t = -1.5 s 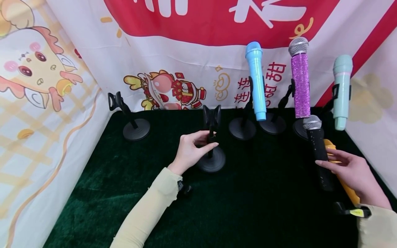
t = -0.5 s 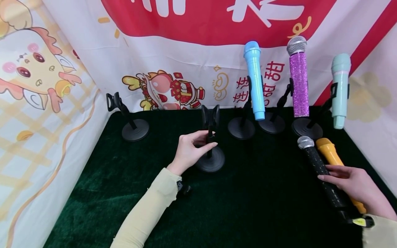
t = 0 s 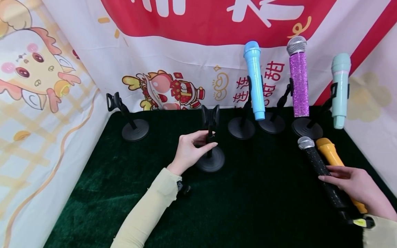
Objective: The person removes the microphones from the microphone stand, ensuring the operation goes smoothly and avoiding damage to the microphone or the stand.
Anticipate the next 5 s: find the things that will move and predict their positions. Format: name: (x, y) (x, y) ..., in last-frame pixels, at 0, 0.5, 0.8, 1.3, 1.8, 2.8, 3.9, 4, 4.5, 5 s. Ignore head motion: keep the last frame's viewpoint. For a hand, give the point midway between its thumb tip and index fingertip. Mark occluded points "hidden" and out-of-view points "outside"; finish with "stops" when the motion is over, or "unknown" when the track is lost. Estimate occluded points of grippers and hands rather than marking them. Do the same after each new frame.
right hand: (323, 170) (322, 166) (315, 156) (293, 145) (262, 141) (220, 126) (206, 122) stops

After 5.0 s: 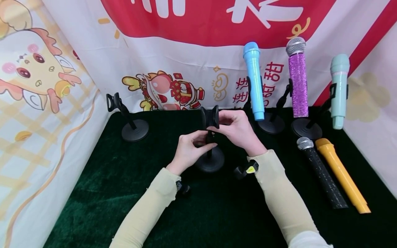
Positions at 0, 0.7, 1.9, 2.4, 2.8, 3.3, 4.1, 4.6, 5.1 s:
blue microphone: (255, 81) (255, 81) (255, 81) (255, 81) (255, 81) (255, 81) (255, 81) (255, 80) (240, 93)
black microphone stand: (210, 141) (211, 142) (210, 144) (210, 144) (210, 144) (210, 144) (174, 116) (161, 111) (160, 111)
black microphone stand: (246, 109) (246, 109) (246, 109) (246, 109) (246, 109) (246, 109) (246, 112) (245, 112) (234, 125)
left hand: (210, 138) (210, 139) (210, 142) (210, 141) (211, 141) (211, 141) (174, 110) (161, 106) (169, 108)
right hand: (206, 123) (206, 127) (206, 133) (206, 132) (223, 128) (251, 117) (249, 112) (248, 112) (231, 123)

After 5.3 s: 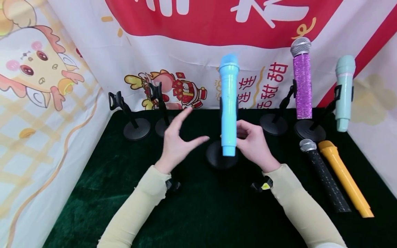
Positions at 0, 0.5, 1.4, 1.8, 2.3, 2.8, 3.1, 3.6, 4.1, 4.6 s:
blue microphone: (229, 105) (219, 117) (219, 120) (218, 115) (214, 113) (213, 103) (213, 94) stops
black microphone stand: (226, 136) (216, 141) (215, 145) (214, 143) stops
left hand: (196, 123) (209, 137) (219, 142) (216, 139) (213, 138) (214, 138) (217, 138) (217, 138) (218, 138) (212, 136)
right hand: (224, 133) (219, 135) (212, 112) (212, 106) (209, 104) (209, 94) (208, 84) (211, 85) (215, 95) (216, 100)

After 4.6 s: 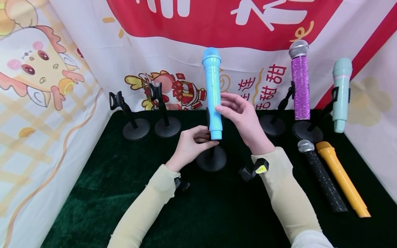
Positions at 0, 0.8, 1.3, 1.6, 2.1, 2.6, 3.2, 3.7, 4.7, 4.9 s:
blue microphone: (214, 94) (214, 94) (212, 94) (213, 93) (212, 88) (214, 82) (218, 73) (242, 64) (249, 85) (250, 90)
right hand: (216, 100) (214, 101) (211, 99) (212, 96) (211, 91) (213, 83) (218, 77) (237, 68) (244, 91) (246, 96)

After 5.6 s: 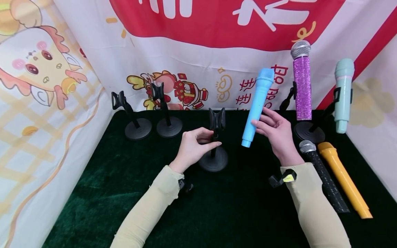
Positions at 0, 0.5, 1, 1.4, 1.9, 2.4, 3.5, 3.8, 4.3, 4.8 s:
blue microphone: (257, 107) (262, 117) (268, 128) (270, 138) (276, 145) (288, 149) (305, 171) (304, 175) stops
right hand: (254, 114) (259, 124) (265, 135) (269, 144) (278, 149) (288, 154) (302, 173) (301, 177) stops

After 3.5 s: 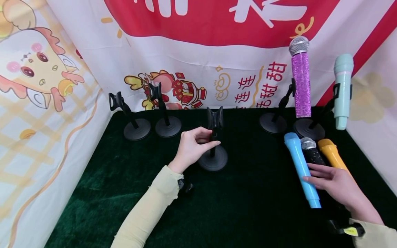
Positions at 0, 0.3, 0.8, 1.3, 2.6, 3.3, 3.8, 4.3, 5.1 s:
right hand: (302, 171) (302, 175) (303, 175) (303, 174) (263, 140) (234, 129) (215, 123) (210, 124) (209, 126)

